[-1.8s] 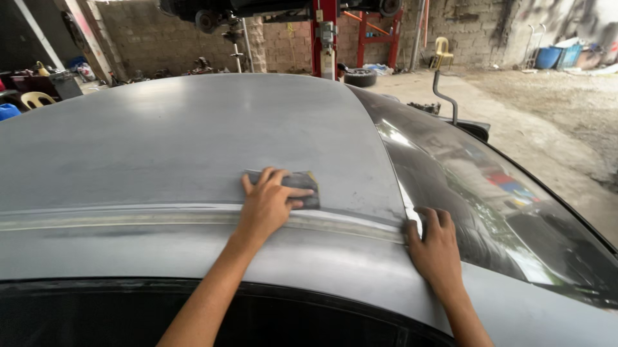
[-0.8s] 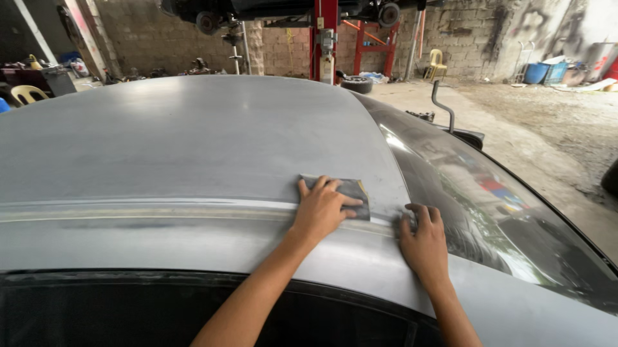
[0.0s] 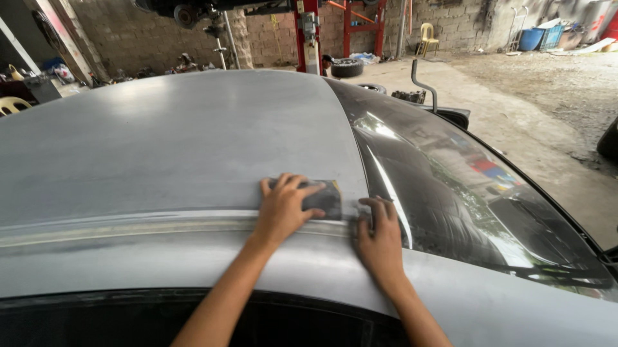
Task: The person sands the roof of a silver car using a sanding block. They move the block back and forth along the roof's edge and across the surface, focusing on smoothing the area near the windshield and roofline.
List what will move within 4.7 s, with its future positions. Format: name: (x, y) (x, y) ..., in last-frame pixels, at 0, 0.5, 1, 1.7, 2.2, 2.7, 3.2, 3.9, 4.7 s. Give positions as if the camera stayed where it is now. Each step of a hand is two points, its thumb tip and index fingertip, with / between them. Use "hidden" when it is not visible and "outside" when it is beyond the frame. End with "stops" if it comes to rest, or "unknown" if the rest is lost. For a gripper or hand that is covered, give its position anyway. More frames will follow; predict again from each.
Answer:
sanding block wrapped in gray sandpaper: (304, 199) (314, 202) (323, 204) (329, 203) (317, 203) (319, 202) (320, 203) (278, 193) (272, 196)
left hand: (324, 219)/(322, 190) (337, 223)/(343, 207) (352, 227)/(349, 201) (357, 226)/(349, 200) (355, 229)/(345, 201) (358, 228)/(344, 198) (354, 226)/(341, 196) (313, 219)/(302, 190) (297, 213)/(288, 186)
right hand: (365, 216)/(366, 200) (384, 222)/(386, 207) (381, 222)/(386, 206) (381, 224)/(385, 208) (379, 225)/(383, 209) (380, 224)/(384, 208) (380, 223)/(385, 207) (383, 222)/(388, 207) (390, 222)/(395, 207)

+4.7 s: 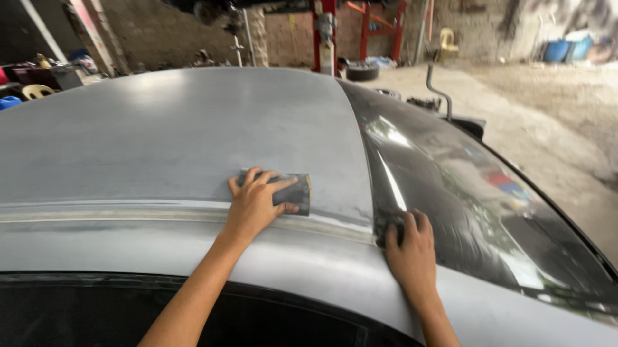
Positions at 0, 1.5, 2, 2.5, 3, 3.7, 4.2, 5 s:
sanding block wrapped in gray sandpaper: (275, 193) (203, 175) (170, 174) (153, 180) (134, 176) (115, 182) (83, 179) (29, 184)
left hand: (299, 212)/(292, 184) (228, 193)/(222, 163) (198, 190)/(188, 163) (169, 199)/(167, 166) (149, 193)/(151, 165) (123, 198)/(123, 168) (103, 196)/(107, 169) (63, 199)/(69, 170)
right hand: (393, 228)/(399, 212) (352, 202)/(354, 191) (228, 187)/(237, 176) (251, 185)/(262, 174) (259, 185)/(266, 175) (258, 186)/(263, 176) (270, 184)/(273, 175) (307, 186)/(310, 180)

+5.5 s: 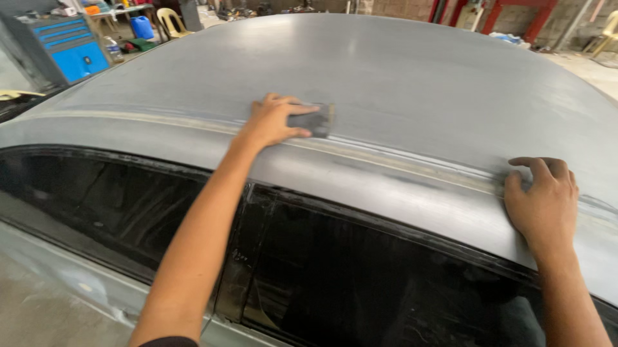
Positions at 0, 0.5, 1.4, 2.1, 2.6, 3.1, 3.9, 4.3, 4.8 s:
sanding block wrapped in gray sandpaper: (296, 120) (291, 119) (256, 110) (254, 119) (221, 107) (197, 103) (195, 111) (208, 116) (238, 118)
left hand: (306, 139)/(312, 110) (290, 133)/(302, 107) (261, 130)/(272, 109) (252, 135)/(266, 114) (231, 123)/(243, 104) (210, 119)/(222, 108) (204, 130)/(215, 116) (227, 138)/(241, 112) (243, 136)/(257, 113)
right hand: (518, 179)/(515, 168) (511, 176)/(511, 168) (355, 157)/(354, 139) (332, 143)/(342, 127) (328, 138)/(332, 124) (329, 140)/(335, 126) (359, 157)/(363, 145) (281, 136)/(281, 122) (264, 131)/(263, 116)

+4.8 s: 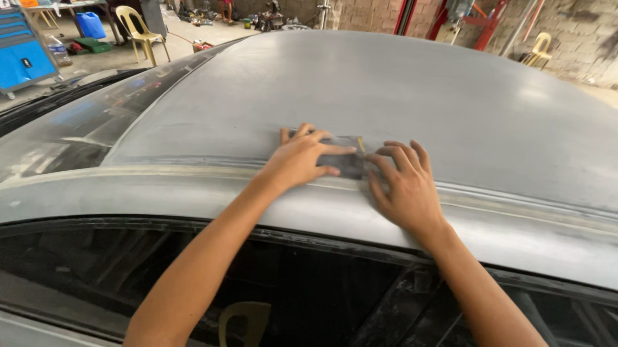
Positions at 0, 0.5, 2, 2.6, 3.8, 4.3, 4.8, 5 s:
sanding block wrapped in gray sandpaper: (324, 155) (332, 151) (458, 171) (475, 178) (471, 177) (463, 175) (480, 174) (437, 174)
left hand: (333, 176)/(347, 149) (350, 178)/(358, 151) (444, 182)/(453, 164) (412, 208)/(407, 194) (422, 217)/(423, 207) (425, 216)/(428, 207) (428, 217)/(432, 208) (431, 216)/(434, 206)
right hand: (376, 174)/(374, 157) (566, 189)/(561, 176) (444, 191)/(437, 150) (459, 193)/(450, 150) (454, 198)/(436, 150) (445, 196)/(425, 151) (449, 192)/(427, 149) (431, 192)/(409, 154)

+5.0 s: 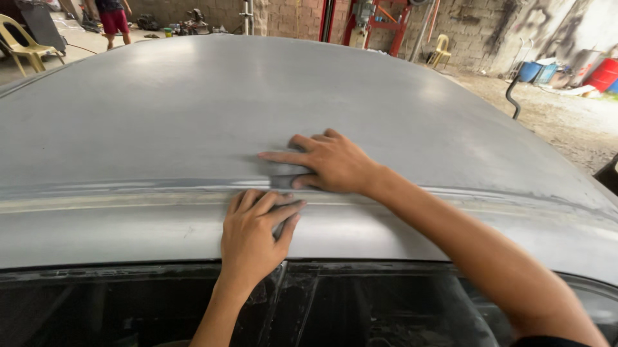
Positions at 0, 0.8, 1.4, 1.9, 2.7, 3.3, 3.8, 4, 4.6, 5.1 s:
sanding block wrapped in gray sandpaper: (306, 172) (292, 169) (361, 166) (368, 174) (399, 175) (457, 176) (454, 180) (435, 180) (455, 180) (422, 180)
left hand: (299, 215)/(302, 205) (289, 214)/(295, 203) (321, 208)/(315, 197) (358, 226)/(352, 202) (363, 225)/(358, 201) (419, 211)/(412, 199) (393, 208)/(390, 203) (394, 207)/(392, 202) (392, 209)/(387, 205) (381, 209)/(382, 202)
right hand: (304, 190)/(275, 155) (280, 191)/(247, 154) (341, 185)/(315, 148) (358, 194)/(334, 151) (395, 194)/(375, 155) (434, 189)/(412, 145) (437, 197)/(415, 154) (422, 197)/(403, 150) (437, 201)/(418, 153) (415, 199)/(394, 153)

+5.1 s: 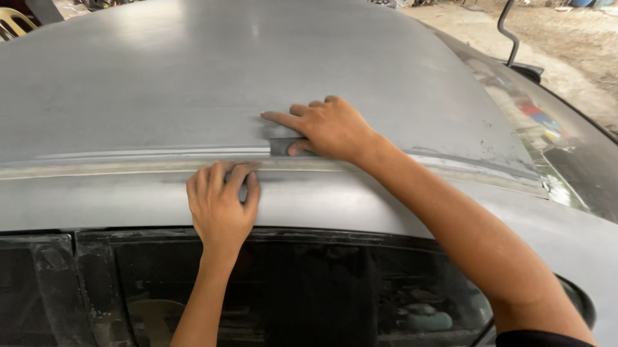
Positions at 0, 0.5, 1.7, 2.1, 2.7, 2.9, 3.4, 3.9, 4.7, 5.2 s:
sanding block wrapped in gray sandpaper: (306, 139) (330, 139) (358, 136) (344, 136) (408, 140) (386, 146) (421, 145) (424, 142) (404, 149) (380, 142)
left hand: (252, 174)/(253, 166) (250, 176)/(253, 165) (256, 177)/(259, 164) (300, 187)/(310, 169) (331, 183)/(330, 165) (326, 182)/(325, 166) (330, 182)/(333, 165) (331, 180)/(334, 166) (328, 175)/(329, 164) (329, 174)/(331, 161)
right hand: (298, 160)/(271, 111) (307, 160)/(278, 117) (339, 157)/(324, 113) (334, 157)/(319, 117) (383, 160)/(368, 119) (377, 165)/(360, 129) (395, 161)/(381, 125) (396, 155)/(381, 120) (382, 164)/(367, 127) (380, 158)/(368, 121)

